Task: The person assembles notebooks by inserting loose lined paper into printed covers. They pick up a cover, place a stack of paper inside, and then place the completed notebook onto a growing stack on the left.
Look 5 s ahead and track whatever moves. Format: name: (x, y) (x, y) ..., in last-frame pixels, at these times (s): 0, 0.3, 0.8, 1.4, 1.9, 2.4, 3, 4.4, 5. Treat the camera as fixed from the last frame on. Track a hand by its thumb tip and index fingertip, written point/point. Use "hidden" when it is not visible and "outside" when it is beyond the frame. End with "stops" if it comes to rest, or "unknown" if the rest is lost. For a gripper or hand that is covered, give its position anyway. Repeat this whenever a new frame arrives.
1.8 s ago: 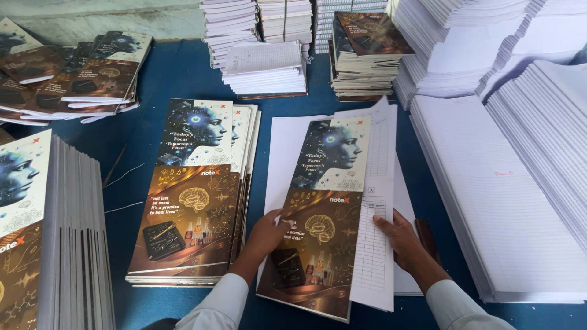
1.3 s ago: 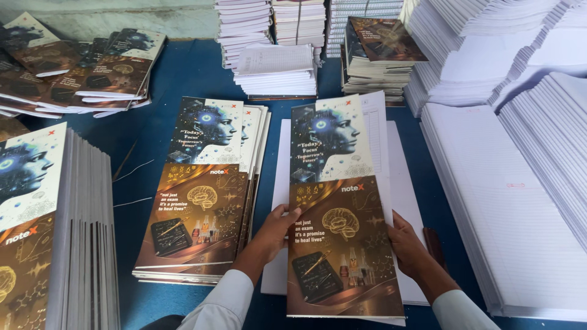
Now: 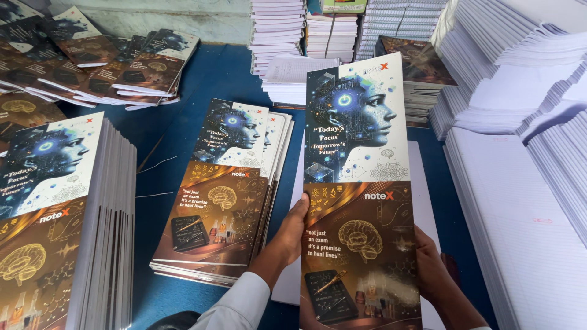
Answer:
notebook with printed cover and lined pages: (359, 191) (360, 190) (353, 196) (365, 210) (372, 214) (376, 217) (374, 214) (379, 208) (354, 190)
left hand: (304, 194)/(321, 200) (305, 196)/(318, 197) (313, 195)/(318, 198) (330, 213)/(332, 203) (336, 218)/(335, 194) (333, 203)/(340, 197) (334, 199)/(338, 196) (343, 211)/(342, 193) (316, 191)/(314, 161)
right hand: (394, 242)/(386, 228) (400, 239)/(391, 223) (393, 245)/(385, 227) (405, 231)/(398, 230) (405, 231)/(395, 229) (407, 231)/(398, 230) (425, 220)/(408, 223) (418, 214)/(414, 201) (418, 198)/(395, 196)

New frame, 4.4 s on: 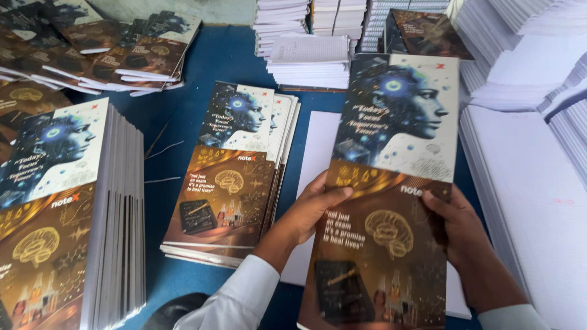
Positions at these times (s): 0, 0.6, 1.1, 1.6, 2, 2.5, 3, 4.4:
notebook with printed cover and lined pages: (387, 188) (360, 171) (178, 132) (5, 148) (2, 215) (31, 226) (35, 216) (47, 214)
left hand: (350, 191)/(348, 174) (322, 170)/(319, 141) (150, 129)/(150, 96) outside outside outside outside (13, 235)/(21, 225)
right hand: (427, 194)/(422, 182) (428, 177)/(403, 176) (378, 211)/(380, 206) (368, 234)/(384, 226) (367, 236)/(384, 228) (367, 243)/(382, 229) (365, 246)/(380, 229) (362, 248)/(378, 228)

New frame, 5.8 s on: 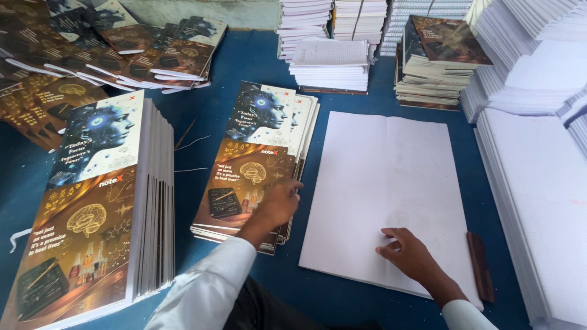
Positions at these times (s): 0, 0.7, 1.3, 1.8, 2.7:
left hand: (298, 197)/(301, 183) (309, 231)/(308, 226) (334, 224)/(329, 230) (341, 230)/(330, 232) (341, 235)/(328, 233)
right hand: (378, 249)/(385, 234) (378, 255)/(383, 240) (356, 255)/(359, 247) (343, 244)/(342, 253) (346, 250)/(345, 258)

